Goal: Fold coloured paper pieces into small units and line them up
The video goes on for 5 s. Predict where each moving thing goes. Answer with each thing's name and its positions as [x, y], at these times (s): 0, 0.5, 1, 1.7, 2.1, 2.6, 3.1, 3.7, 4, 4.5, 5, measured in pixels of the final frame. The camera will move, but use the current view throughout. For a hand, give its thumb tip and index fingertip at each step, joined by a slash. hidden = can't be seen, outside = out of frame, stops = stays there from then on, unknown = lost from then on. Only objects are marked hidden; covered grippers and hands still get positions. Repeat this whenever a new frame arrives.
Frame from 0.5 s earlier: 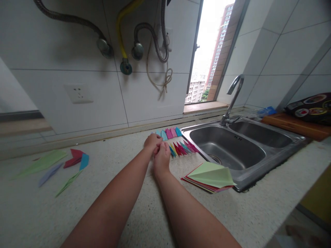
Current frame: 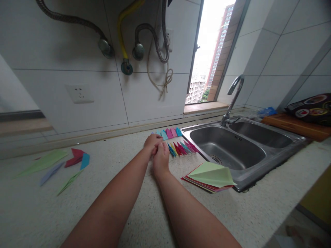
red folded paper unit: [73, 161] [73, 161] [73, 161] [73, 161] [72, 159] [76, 163] [81, 154] [119, 165] [120, 167] stops
left hand: [162, 139]/[162, 139] [154, 147]/[155, 148] [114, 187]/[120, 185] [98, 174]/[104, 172] [63, 167]/[68, 158] [69, 168]/[69, 163] [77, 158]/[78, 154] [109, 174]/[115, 166] [110, 178]/[117, 168] [111, 179]/[118, 168] [109, 179]/[119, 171]
right hand: [160, 143]/[156, 146] [159, 143]/[154, 148] [132, 159]/[132, 167] [123, 171]/[125, 178] [123, 170]/[127, 177] [124, 170]/[127, 177] [124, 170]/[126, 178] [117, 173]/[118, 173] [113, 176]/[115, 175] [113, 176]/[115, 175] [115, 172]/[117, 169]

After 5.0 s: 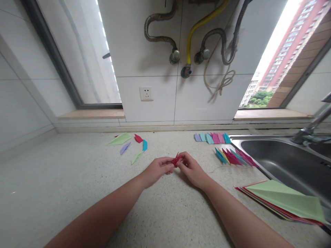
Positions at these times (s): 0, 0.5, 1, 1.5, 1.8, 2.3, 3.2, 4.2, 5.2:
left hand: [174, 166]/[179, 162] [172, 162]/[178, 165] [171, 161]/[177, 168] [174, 165]/[177, 167] [175, 166]/[178, 170] [174, 165]/[178, 166] [173, 163]/[175, 163] [172, 163]/[172, 157] [169, 160]/[169, 161]
right hand: [177, 162]/[176, 160] [179, 161]/[176, 162] [179, 160]/[180, 162] [178, 160]/[181, 164] [178, 160]/[181, 164] [179, 160]/[181, 164] [179, 158]/[179, 160] [179, 162]/[179, 162] [178, 166]/[180, 168]

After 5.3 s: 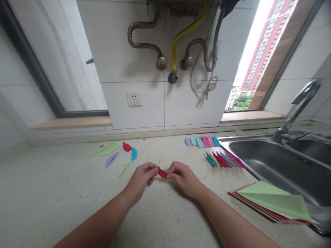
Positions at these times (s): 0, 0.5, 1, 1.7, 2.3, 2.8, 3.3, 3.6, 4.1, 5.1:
red folded paper unit: [162, 173] [162, 170] [160, 173] [161, 167] [160, 167] [161, 167] [160, 168] [161, 166] [161, 166] [163, 170]
left hand: [158, 169]/[158, 169] [162, 173]/[163, 173] [164, 176]/[163, 177] [163, 173]/[164, 172] [164, 174]/[163, 169] [163, 173]/[162, 168] [162, 173]/[162, 168] [162, 172]/[162, 167] [162, 172]/[163, 168] [160, 169]/[160, 169]
right hand: [168, 176]/[170, 177] [167, 173]/[167, 173] [166, 174]/[168, 176] [167, 169]/[167, 170] [164, 175]/[164, 169] [163, 177]/[163, 170] [164, 176]/[163, 169] [165, 174]/[163, 168] [165, 173]/[163, 169] [165, 175]/[161, 172]

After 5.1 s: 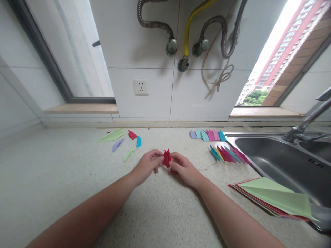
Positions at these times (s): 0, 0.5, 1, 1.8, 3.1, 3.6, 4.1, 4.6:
red folded paper unit: [167, 158] [168, 160] [166, 163] [166, 165] [167, 167] [166, 161] [166, 158] [167, 158]
left hand: [164, 157]/[164, 157] [168, 163]/[168, 161] [168, 164]/[168, 164] [167, 164]/[168, 164] [168, 167]/[167, 170] [166, 161]/[167, 160] stops
right hand: [169, 163]/[165, 160] [170, 160]/[168, 159] [170, 161]/[170, 163] [169, 161]/[172, 165] [171, 167]/[174, 169] [171, 161]/[170, 156] [170, 162]/[169, 163] [170, 161]/[172, 159]

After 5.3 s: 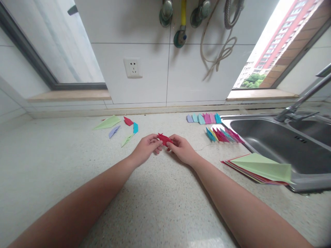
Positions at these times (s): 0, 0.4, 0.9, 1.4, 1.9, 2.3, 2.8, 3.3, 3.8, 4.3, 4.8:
red folded paper unit: [164, 140] [164, 143] [163, 144] [164, 140] [167, 138] [173, 137] [195, 115] [201, 119] stops
left hand: [163, 141]/[163, 140] [161, 141]/[158, 139] [160, 140]/[157, 141] [160, 139]/[160, 141] [162, 140]/[162, 140] [165, 138]/[163, 138] [190, 115]/[188, 116] [195, 119]/[195, 120] [196, 120]/[195, 123] [196, 121]/[195, 121] [195, 122]/[194, 120]
right hand: [167, 144]/[167, 144] [167, 145]/[165, 146] [166, 146]/[167, 148] [167, 143]/[167, 145] [168, 141]/[166, 143] [190, 127]/[185, 129] unknown

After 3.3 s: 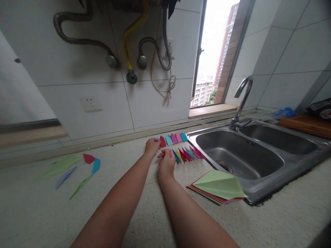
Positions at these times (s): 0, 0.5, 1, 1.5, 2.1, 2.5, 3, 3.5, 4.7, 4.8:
left hand: [161, 141]/[161, 142] [161, 142]/[162, 145] [162, 143]/[162, 143] [162, 144]/[161, 142] [164, 146]/[161, 142] [164, 147]/[161, 142] [166, 147]/[162, 143] [166, 145]/[161, 142] [143, 134]/[146, 135] [142, 145]/[144, 148]
right hand: [166, 150]/[160, 150] [166, 150]/[161, 151] [163, 150]/[159, 152] [162, 150]/[158, 152] [160, 151]/[157, 153] stops

